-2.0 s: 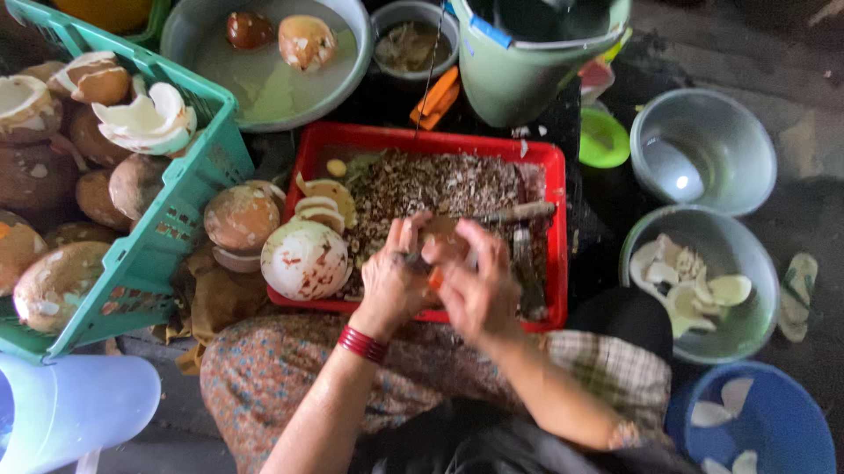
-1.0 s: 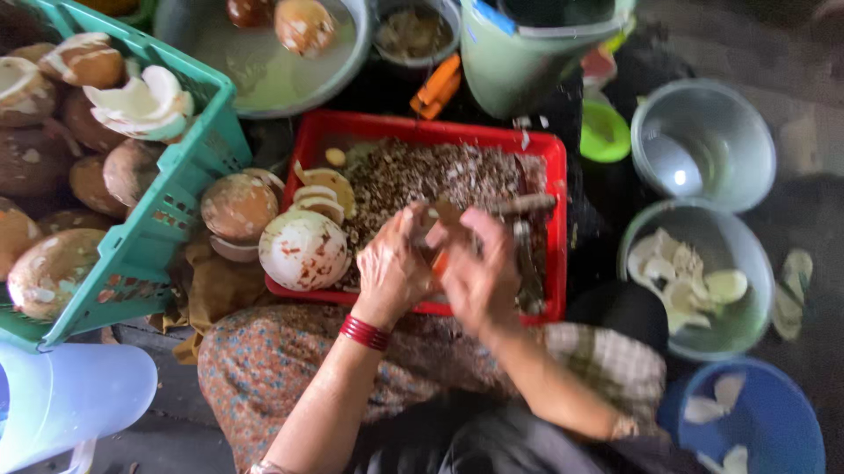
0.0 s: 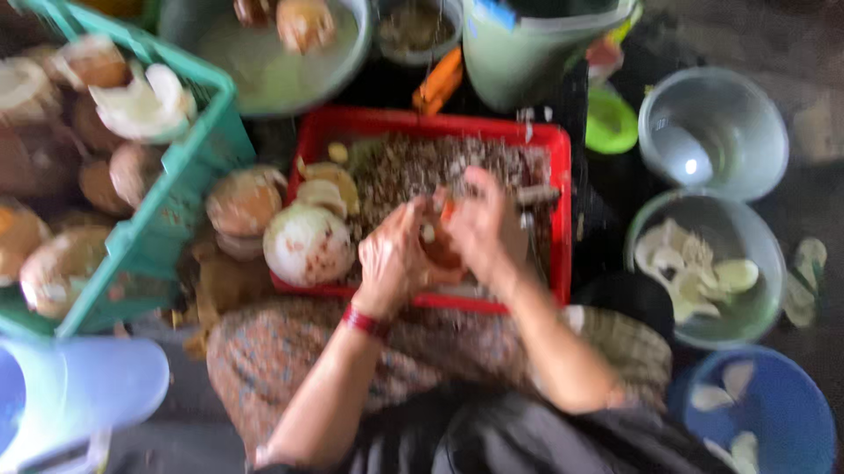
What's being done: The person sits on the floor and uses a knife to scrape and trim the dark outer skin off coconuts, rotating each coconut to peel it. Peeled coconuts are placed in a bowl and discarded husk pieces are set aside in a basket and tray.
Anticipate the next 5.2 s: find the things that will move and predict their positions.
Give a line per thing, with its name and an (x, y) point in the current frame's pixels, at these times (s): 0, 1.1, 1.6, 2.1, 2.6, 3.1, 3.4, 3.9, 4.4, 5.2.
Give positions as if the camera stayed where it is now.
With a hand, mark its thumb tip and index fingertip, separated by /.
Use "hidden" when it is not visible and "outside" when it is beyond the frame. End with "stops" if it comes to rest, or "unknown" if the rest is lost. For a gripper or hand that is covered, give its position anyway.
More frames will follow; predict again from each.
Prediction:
small paring knife: (442, 200) (469, 202) (448, 207) (430, 219) (438, 195) (422, 193) (436, 180) (457, 194) (419, 234) (460, 196)
left hand: (464, 270)/(427, 212) (460, 288)/(427, 213) (468, 285)/(431, 219) (468, 263)/(430, 206) (469, 271)/(431, 213) (469, 275)/(433, 209) (463, 276)/(439, 209) (436, 254)/(399, 216) (454, 263)/(439, 201) (468, 274)/(427, 195)
right hand: (455, 222)/(453, 200) (469, 220)/(467, 208) (462, 227)/(455, 207) (463, 224)/(460, 205) (449, 221)/(446, 209) (446, 213)/(444, 203) (463, 201)/(460, 196) (482, 219)/(471, 226) (463, 234)/(450, 209) (469, 223)/(459, 208)

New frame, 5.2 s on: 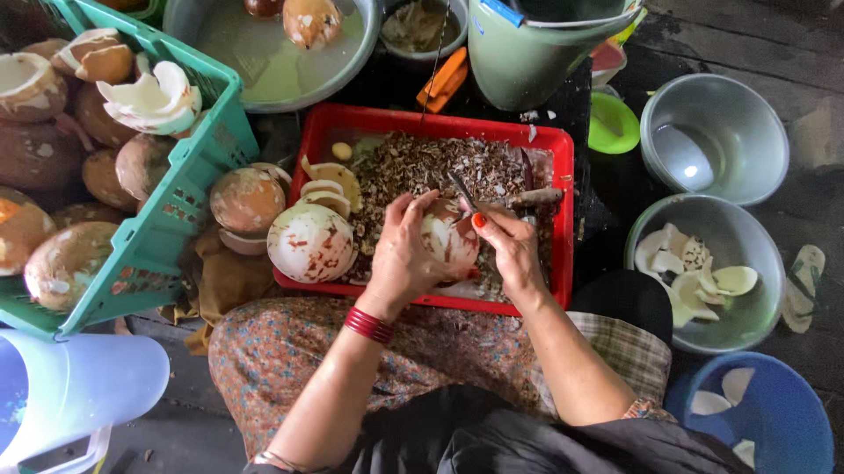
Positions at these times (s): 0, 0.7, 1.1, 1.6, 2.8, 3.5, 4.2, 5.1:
small paring knife: (463, 192) (426, 221) (417, 220) (411, 229) (446, 178) (440, 183) (459, 195) (448, 195)
broken coconut piece with light brown skin: (447, 240) (439, 239) (439, 230) (436, 227) (449, 242) (450, 239) (450, 247) (452, 247)
left hand: (469, 270)/(430, 190) (461, 259)/(435, 198) (461, 249)/(446, 190) (458, 249)/(428, 191) (455, 276)/(433, 196) (466, 263)/(438, 203) stops
right hand: (471, 219)/(461, 204) (459, 226)/(455, 211) (459, 227)/(454, 208) (453, 234)/(446, 217) (459, 212)/(447, 206) (453, 221)/(462, 204) (462, 220)/(458, 206) (451, 220)/(446, 212)

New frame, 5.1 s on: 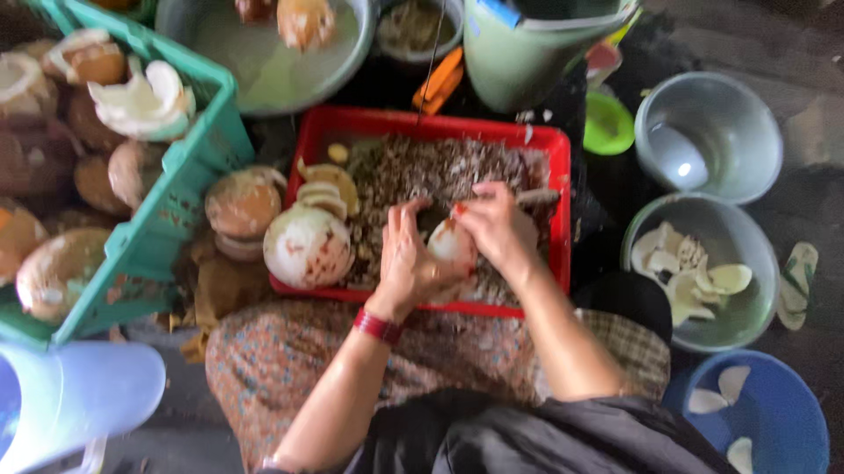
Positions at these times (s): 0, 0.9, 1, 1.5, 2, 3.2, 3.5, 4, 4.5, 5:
small paring knife: (446, 196) (440, 191) (461, 189) (396, 226) (424, 216) (479, 192) (471, 222) hidden hidden hidden
broken coconut piece with light brown skin: (450, 249) (450, 248) (439, 246) (434, 235) (436, 241) (415, 236) (373, 222) (394, 178) (302, 57) (310, 71)
left hand: (466, 267)/(423, 201) (461, 262)/(417, 198) (452, 263)/(411, 198) (453, 250)/(434, 212) (460, 266)/(428, 212) (454, 284)/(411, 199) (390, 256)/(359, 198) (345, 180)/(372, 170) (331, 96)/(319, 95) (321, 96)/(313, 92)
right hand: (448, 222)/(443, 213) (454, 210)/(453, 212) (463, 201)/(451, 198) (440, 230)/(439, 215) (438, 224)/(432, 210) (484, 211)/(482, 203) (482, 224)/(476, 209) (413, 173)/(413, 130) (327, 56)/(327, 32) (312, 72)/(324, 46)

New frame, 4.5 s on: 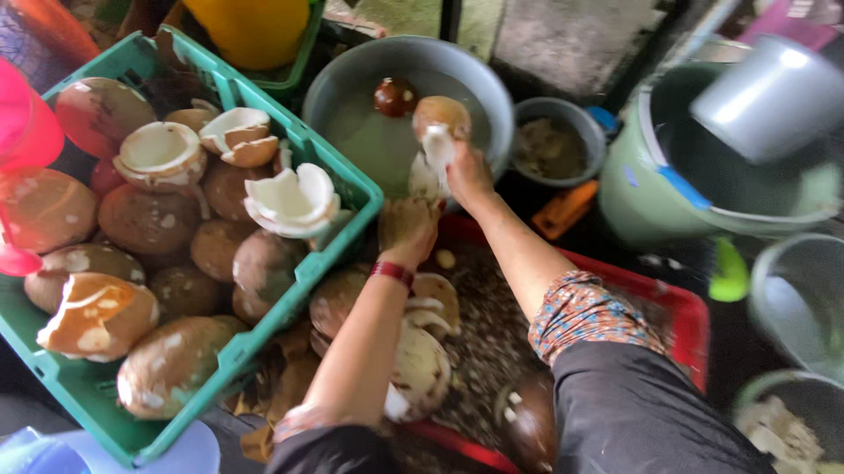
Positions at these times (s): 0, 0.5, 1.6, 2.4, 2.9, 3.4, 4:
broken coconut piece with light brown skin: (433, 162) (430, 169) (528, 281) (823, 426) outside stops
left hand: (445, 197)/(431, 190) (429, 187)/(419, 178) (517, 275)/(499, 256) (595, 302)/(582, 259) (450, 306)/(441, 267) (417, 312)/(415, 262) (381, 328)/(402, 259)
right hand: (447, 154)/(453, 132) (424, 160)/(441, 137) (524, 270)/(528, 254) (813, 399)/(802, 372) (698, 364)/(712, 343) (583, 282)/(568, 279) (451, 174)/(453, 162)

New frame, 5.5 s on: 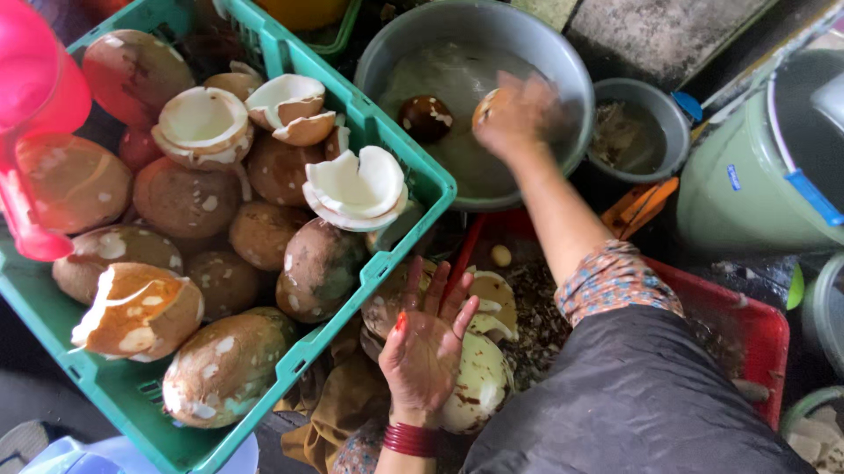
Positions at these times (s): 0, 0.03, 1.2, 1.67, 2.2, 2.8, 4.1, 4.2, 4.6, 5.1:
dark brown whole coconut: (618, 440) (618, 440) (618, 440) (618, 440) (618, 440) (629, 431) (609, 443) (613, 439) (620, 459) (639, 464)
small reddish-brown coconut: (426, 118) (426, 118) (543, 167) (566, 353) (516, 295) (544, 334) stops
tan coconut with white patches: (498, 116) (499, 117) (509, 149) stops
left hand: (402, 323)/(421, 258) (401, 324)/(421, 259) (395, 316)/(413, 239) (555, 352)/(541, 280) (538, 293)/(491, 241) (591, 441)/(582, 341) (576, 456)/(547, 356) (579, 450)/(553, 357) (573, 468)/(549, 353) (597, 460)/(586, 365)
right hand: (455, 121)/(492, 71) (448, 117)/(467, 66) (572, 146)/(504, 154) (608, 374)/(617, 299) (599, 388)/(618, 344) (613, 362)/(588, 356) (612, 361)/(592, 347) (608, 361)/(588, 347) (613, 366)/(593, 350) (607, 374)/(587, 356)

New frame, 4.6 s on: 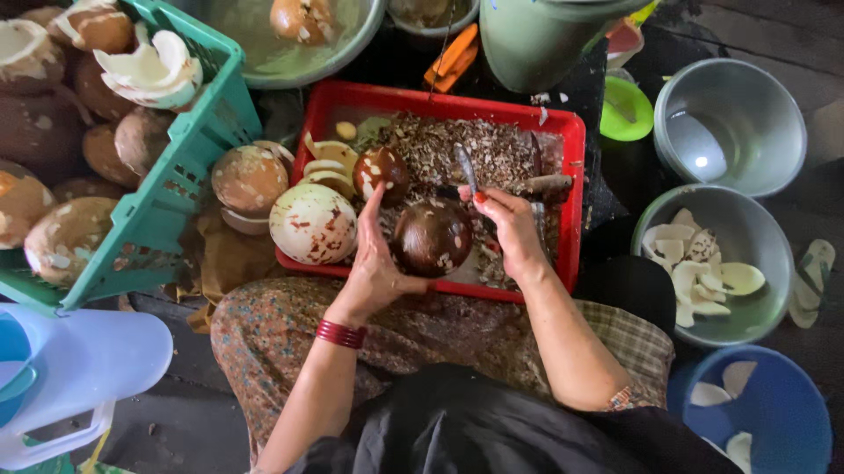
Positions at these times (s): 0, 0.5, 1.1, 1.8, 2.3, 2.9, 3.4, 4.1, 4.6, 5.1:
small paring knife: (467, 169) (450, 179) (442, 187) (445, 184) (405, 214) (448, 171) (411, 219) (457, 188) (440, 205) (449, 191)
dark brown whole coconut: (433, 237) (443, 234) (444, 225) (449, 228) (439, 225) (451, 223) (440, 223) (443, 221) (443, 219) (438, 217)
left hand: (440, 282)/(392, 192) (452, 267)/(425, 193) (460, 263)/(425, 198) (455, 267)/(434, 199) (453, 250)/(440, 189) (462, 259)/(441, 195) (457, 241)/(435, 185) (458, 248)/(433, 188) stops
right hand: (472, 204)/(458, 198) (467, 210)/(454, 204) (453, 213)/(440, 207) (457, 213)/(449, 206) (456, 218)/(455, 201) (457, 206)/(448, 194) (452, 218)/(450, 199) (455, 204)/(453, 186) (456, 208)/(451, 197) (451, 208)/(445, 196)

